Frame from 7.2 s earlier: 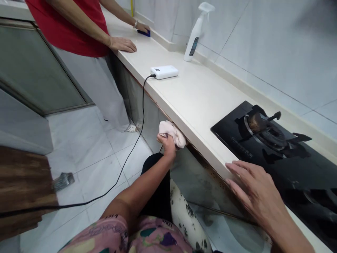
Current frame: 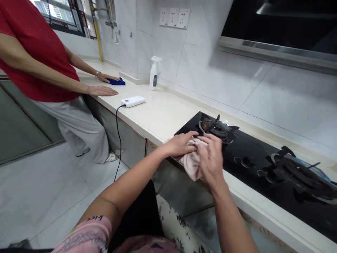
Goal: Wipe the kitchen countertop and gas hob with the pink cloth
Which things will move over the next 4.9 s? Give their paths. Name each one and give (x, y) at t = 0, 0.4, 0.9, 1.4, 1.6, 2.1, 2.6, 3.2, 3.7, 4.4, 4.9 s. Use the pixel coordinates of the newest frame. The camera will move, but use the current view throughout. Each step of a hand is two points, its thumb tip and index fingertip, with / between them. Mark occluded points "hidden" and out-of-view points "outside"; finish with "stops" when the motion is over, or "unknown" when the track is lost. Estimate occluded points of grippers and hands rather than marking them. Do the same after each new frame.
pink cloth: (193, 159) (190, 155) (214, 172) (252, 196) (210, 166) (186, 149) (268, 204) (224, 169) (204, 164) (289, 215) (199, 155)
left hand: (194, 148)/(199, 136) (183, 137)/(188, 129) (186, 138)/(185, 135) (188, 139)/(186, 137) (186, 132)/(185, 136) (182, 123)/(183, 128) (185, 133)/(182, 128) (184, 134)/(181, 128) stops
right hand: (200, 146)/(196, 140) (177, 148)/(182, 133) (204, 171)/(208, 160) (235, 191)/(238, 179) (193, 163)/(197, 152) (173, 148)/(178, 139) (257, 196)/(259, 184) (206, 168)/(213, 158) (195, 173)/(197, 160) (269, 201)/(272, 193) (186, 156)/(191, 145)

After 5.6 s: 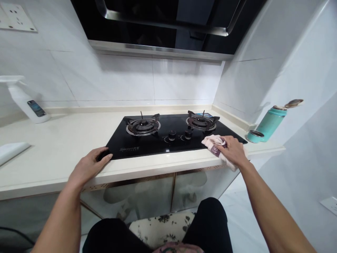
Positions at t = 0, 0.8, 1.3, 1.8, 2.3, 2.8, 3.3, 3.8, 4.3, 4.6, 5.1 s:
pink cloth: (221, 150) (171, 159) (218, 151) (233, 150) (168, 162) (143, 161) (141, 161) (209, 153) (168, 158) (136, 160) (142, 163)
left hand: (112, 155)/(108, 150) (112, 155)/(109, 151) (111, 155)/(108, 151) (112, 154)/(108, 150) (112, 155)/(110, 151) (111, 154)/(111, 151) (105, 152)/(109, 152) (110, 154)/(110, 151) (111, 154)/(111, 151) (107, 152)/(108, 150) (144, 161)/(143, 148)
right hand: (217, 144)/(218, 139) (161, 164)/(163, 155) (214, 148)/(215, 143) (233, 156)/(241, 149) (154, 174)/(158, 161) (124, 165)/(128, 156) (131, 162)/(132, 156) (204, 147)/(205, 144) (157, 158)/(160, 152) (120, 167)/(124, 154) (171, 154)/(171, 150)

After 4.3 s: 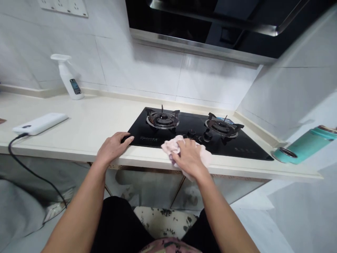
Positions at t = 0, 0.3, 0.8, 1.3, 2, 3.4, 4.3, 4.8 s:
pink cloth: (184, 154) (155, 149) (160, 153) (159, 154) (102, 141) (122, 153) (171, 167) (127, 159)
left hand: (133, 138)/(131, 135) (130, 135)/(129, 134) (162, 151)/(162, 139) (170, 154)/(167, 147) (117, 136)/(111, 132) (128, 147)/(126, 142) (178, 178)/(176, 171) (125, 157)/(124, 149)
right hand: (174, 151)/(177, 146) (140, 151)/(144, 140) (189, 151)/(188, 147) (196, 153)/(195, 150) stops

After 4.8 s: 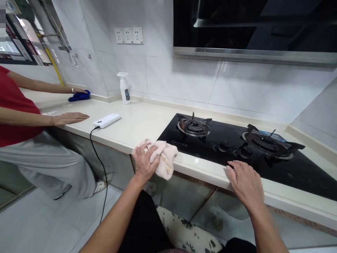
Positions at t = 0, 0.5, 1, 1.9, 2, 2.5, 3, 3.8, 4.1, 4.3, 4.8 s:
pink cloth: (159, 157) (160, 146) (212, 169) (149, 155) (150, 154) (201, 174) (228, 180) (192, 169) (186, 169) (216, 179) (301, 212)
left hand: (158, 155)/(158, 148) (168, 137)/(165, 135) (227, 177)/(222, 163) (142, 163)/(144, 145) (143, 163)/(145, 146) (196, 183)/(200, 165) (226, 188)/(229, 180) (180, 148)/(178, 142) (178, 145)/(177, 142) (179, 148)/(177, 142) (179, 148)/(177, 142)
right hand: (229, 168)/(228, 163) (228, 166)/(228, 163) (236, 169)/(231, 165) (228, 169)/(229, 164) (227, 169)/(228, 164) (233, 170)/(229, 164) (217, 185)/(221, 167) (177, 175)/(176, 156) (177, 175)/(175, 160) (207, 185)/(204, 169) (306, 213)/(299, 199)

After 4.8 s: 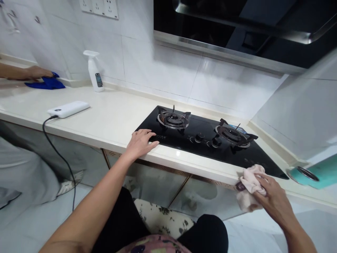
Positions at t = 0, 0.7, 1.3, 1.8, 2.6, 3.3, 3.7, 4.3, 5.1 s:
pink cloth: (251, 188) (175, 164) (226, 171) (210, 168) (215, 170) (184, 164) (162, 150) (214, 169) (160, 155)
left hand: (157, 141)/(156, 136) (156, 140)/(155, 136) (156, 138)/(155, 135) (159, 137)/(157, 135) (157, 137)/(156, 135) (158, 135)/(157, 133) (154, 134)/(155, 131) (156, 134)/(156, 134) (152, 133)/(152, 130)
right hand: (253, 188)/(250, 178) (162, 151)/(164, 149) (224, 155)/(224, 155) (204, 153)/(204, 152) (212, 157)/(209, 152) (177, 152)/(175, 147) (152, 136)/(152, 136) (210, 157)/(207, 152) (150, 140)/(152, 137)

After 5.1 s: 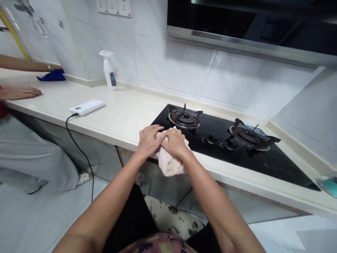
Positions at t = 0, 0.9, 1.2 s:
pink cloth: (172, 155) (184, 157) (165, 147)
left hand: (164, 133)/(164, 130) (192, 156)/(190, 146) (168, 142)/(167, 133)
right hand: (162, 139)/(163, 136) (218, 158)/(218, 152) (218, 158)/(217, 153)

